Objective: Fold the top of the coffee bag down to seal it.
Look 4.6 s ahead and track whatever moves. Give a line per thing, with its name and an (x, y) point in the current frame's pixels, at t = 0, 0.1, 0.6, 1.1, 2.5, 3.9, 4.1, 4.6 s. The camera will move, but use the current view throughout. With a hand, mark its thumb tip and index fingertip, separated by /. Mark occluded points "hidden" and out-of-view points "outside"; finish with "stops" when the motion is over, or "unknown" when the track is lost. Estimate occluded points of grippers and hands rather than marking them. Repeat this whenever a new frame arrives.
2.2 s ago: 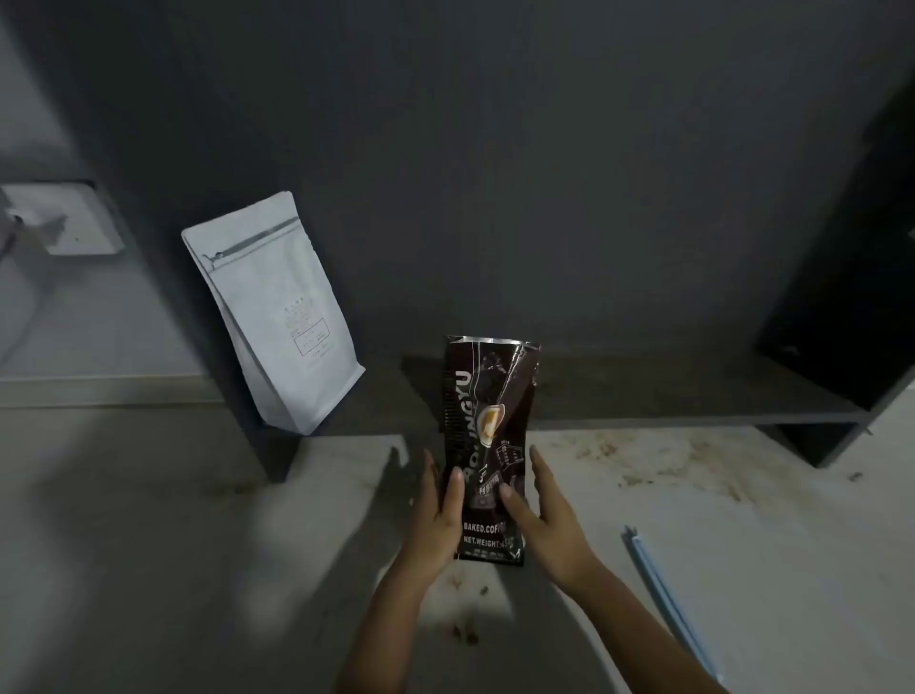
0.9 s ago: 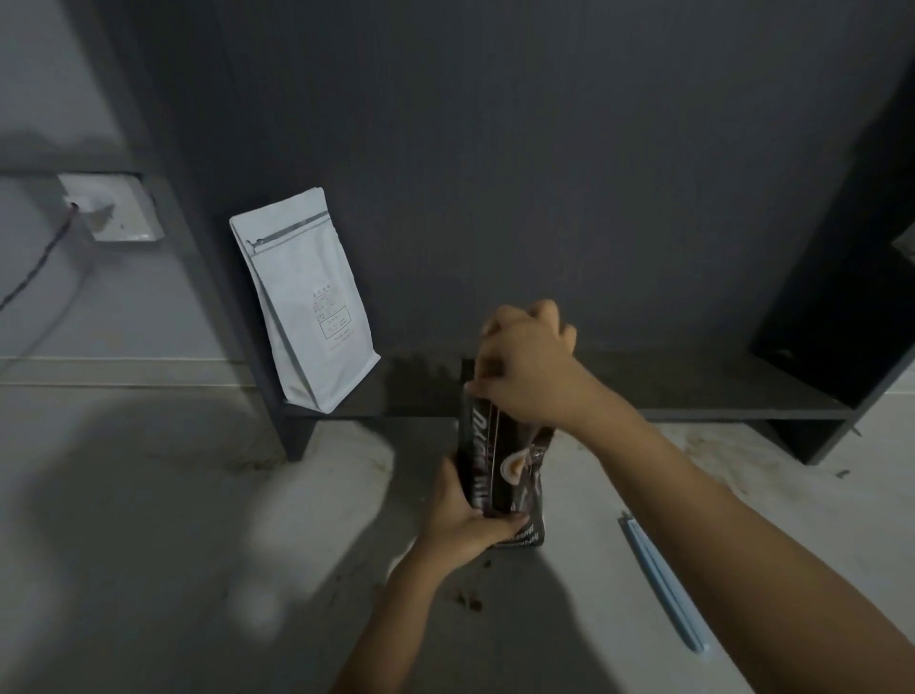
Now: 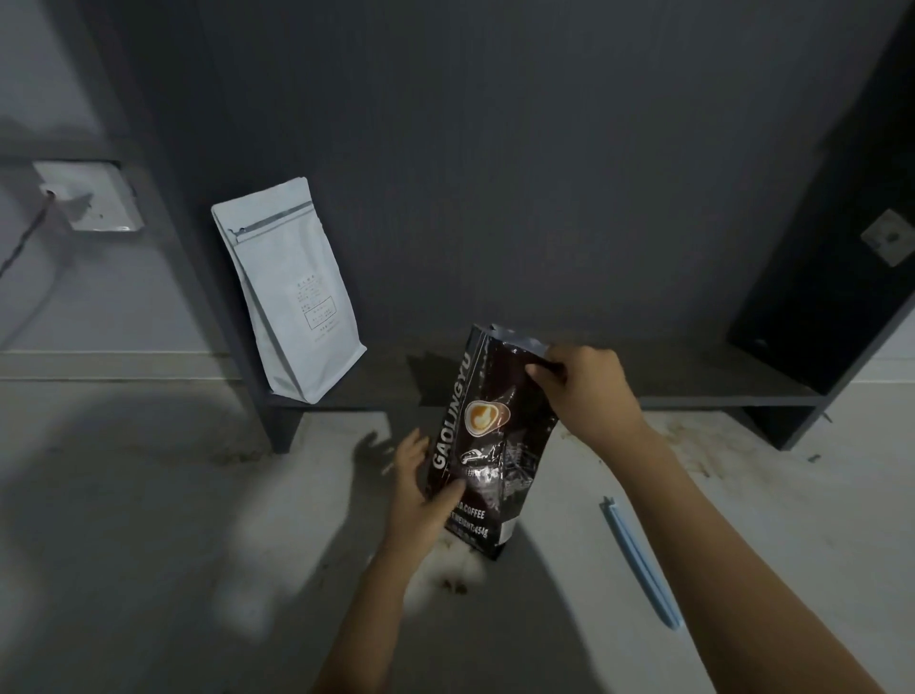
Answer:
dark brown coffee bag: (492, 436) (492, 436) (497, 429) (513, 440) (515, 478) (515, 495) (514, 495) (509, 513)
left hand: (472, 484)/(424, 433) (512, 517)/(431, 446) (515, 517)/(442, 458) (511, 529)/(460, 474) (506, 495)/(493, 462) (482, 417)/(497, 402) (487, 418)/(501, 406) (487, 464)/(501, 442)
right hand: (530, 362)/(545, 372) (530, 364)/(546, 372) (538, 363)/(554, 378) (496, 514)/(523, 454) (515, 500)/(523, 452) (571, 417)/(579, 398) (562, 416)/(573, 419) (553, 466)/(542, 409)

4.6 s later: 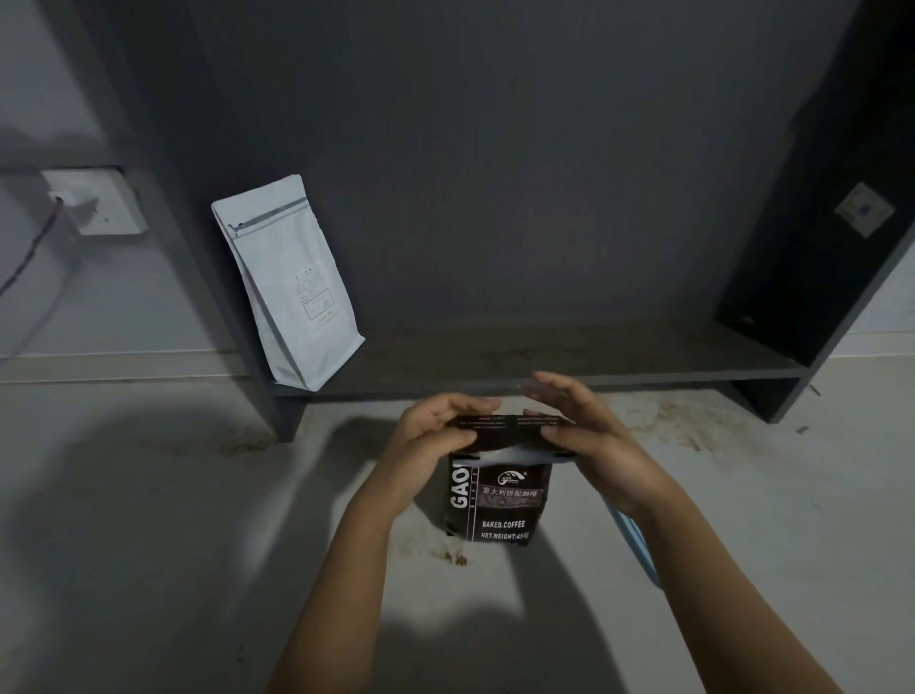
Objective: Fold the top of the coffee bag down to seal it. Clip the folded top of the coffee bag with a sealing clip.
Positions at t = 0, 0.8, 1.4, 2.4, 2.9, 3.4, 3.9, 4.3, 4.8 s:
dark brown coffee bag: (500, 478) (513, 498) (507, 494) (514, 498) (515, 495) (516, 494) (512, 500) (509, 496) (514, 492)
light blue sealing clip: (633, 539) (633, 539) (633, 539) (633, 539) (631, 520) (617, 423) (538, 469) (545, 455) (585, 429)
left hand: (478, 434)/(491, 412) (499, 461)/(496, 449) (496, 465)/(492, 444) (503, 462)/(496, 451) (490, 464)/(482, 427) (488, 464)/(504, 457) (477, 432)/(498, 464) (464, 428)/(489, 451) (498, 464)/(481, 442)
right hand: (540, 433)/(529, 382) (545, 467)/(566, 468) (525, 445)/(523, 444) (609, 461)/(612, 430) (641, 545)/(652, 549) (622, 441)/(612, 455) (567, 473)/(560, 470) (570, 464)/(574, 473) (627, 445)/(620, 444)

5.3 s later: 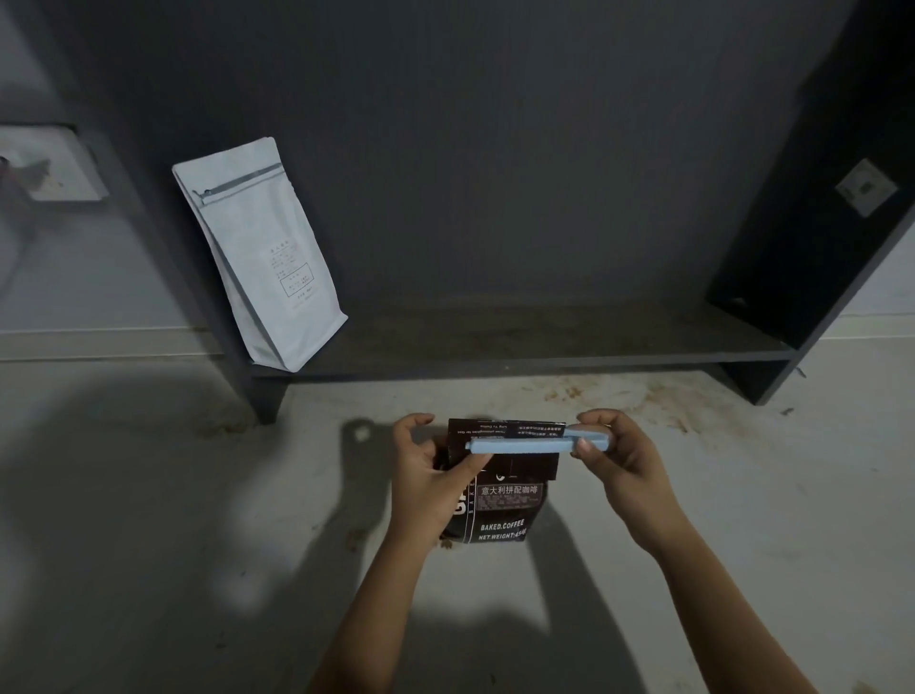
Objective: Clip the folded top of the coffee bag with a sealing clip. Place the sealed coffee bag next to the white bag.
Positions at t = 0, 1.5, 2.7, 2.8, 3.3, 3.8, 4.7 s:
dark brown coffee bag: (499, 482) (490, 484) (497, 467) (499, 464) (494, 455) (438, 295) (344, 273)
light blue sealing clip: (538, 444) (484, 446) (498, 438) (498, 435) (494, 423) (432, 271) (322, 239)
left hand: (485, 456)/(439, 421) (459, 448)/(459, 437) (483, 478)/(480, 444) (484, 475)/(480, 439) (477, 496)/(472, 441) (447, 341)/(410, 297) (364, 302)/(333, 297)
right hand: (574, 441)/(573, 426) (495, 447)/(503, 431) (521, 472)/(520, 436) (521, 466)/(520, 431) (491, 487)/(518, 461) (445, 333)/(481, 277) (373, 331)/(367, 280)

